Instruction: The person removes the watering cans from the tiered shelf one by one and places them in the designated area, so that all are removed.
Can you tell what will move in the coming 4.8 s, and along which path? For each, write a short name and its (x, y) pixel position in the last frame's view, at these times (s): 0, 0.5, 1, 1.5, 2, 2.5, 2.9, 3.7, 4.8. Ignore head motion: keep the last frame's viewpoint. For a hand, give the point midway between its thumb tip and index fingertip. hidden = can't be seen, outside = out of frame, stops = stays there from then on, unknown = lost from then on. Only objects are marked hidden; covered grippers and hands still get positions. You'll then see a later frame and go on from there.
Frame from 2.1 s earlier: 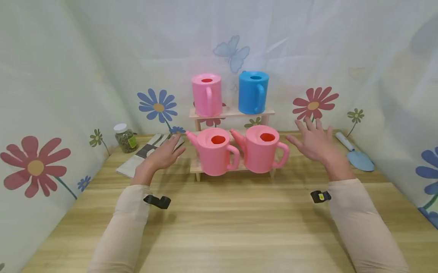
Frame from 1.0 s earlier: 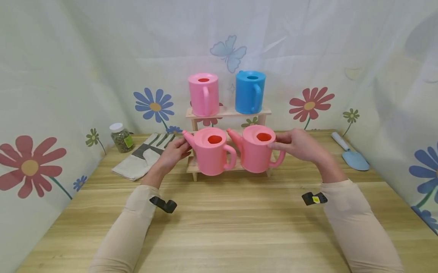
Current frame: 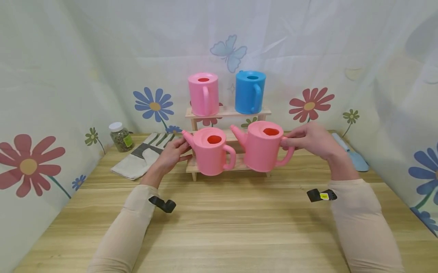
coral pink watering can: (264, 146) (292, 138) (300, 139) (283, 136) (279, 134) (276, 134) stops
right hand: (275, 142) (307, 132) (308, 132) (287, 132) (282, 133) (276, 133) (276, 133) (266, 102) (220, 137)

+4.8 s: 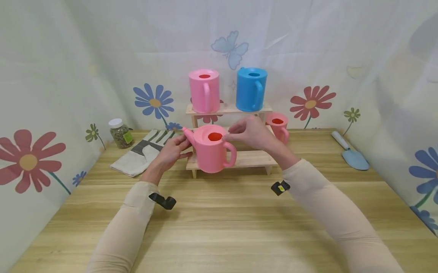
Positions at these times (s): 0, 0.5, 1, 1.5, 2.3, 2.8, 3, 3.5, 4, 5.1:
coral pink watering can: (211, 149) (211, 149) (216, 144) (245, 122) (318, 103) (313, 126) (308, 130) (299, 132) (299, 133) (301, 128)
right hand: (222, 135) (220, 148) (228, 138) (260, 117) (330, 103) (320, 123) (313, 126) (304, 129) (303, 132) (273, 94)

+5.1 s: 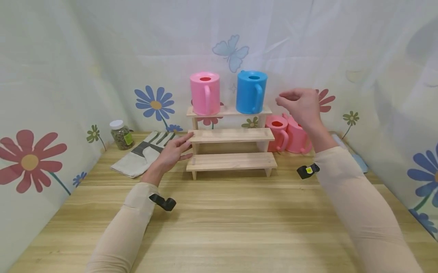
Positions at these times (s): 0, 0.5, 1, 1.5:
right hand: (273, 97) (256, 90) stops

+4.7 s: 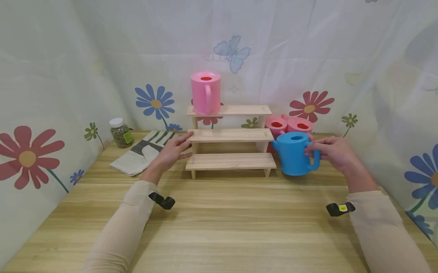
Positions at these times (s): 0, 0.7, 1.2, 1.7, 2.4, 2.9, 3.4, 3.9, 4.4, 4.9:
right hand: (301, 144) (296, 150) (295, 153) (302, 144) (260, 119) (222, 116) (209, 100) (205, 93) (214, 87) (219, 88)

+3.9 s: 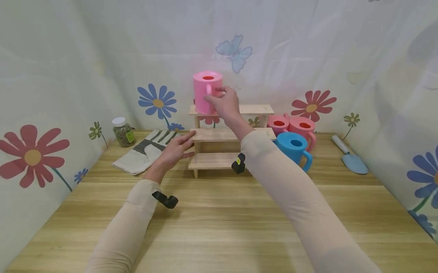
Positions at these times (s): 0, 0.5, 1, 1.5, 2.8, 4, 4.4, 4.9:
light pink watering can: (208, 93) (212, 92) (213, 94) (227, 91) (323, 117) (337, 157) (327, 161) (320, 158)
right hand: (207, 93) (216, 87) (221, 87) (240, 85) (340, 116) (350, 152) (339, 159) (330, 165)

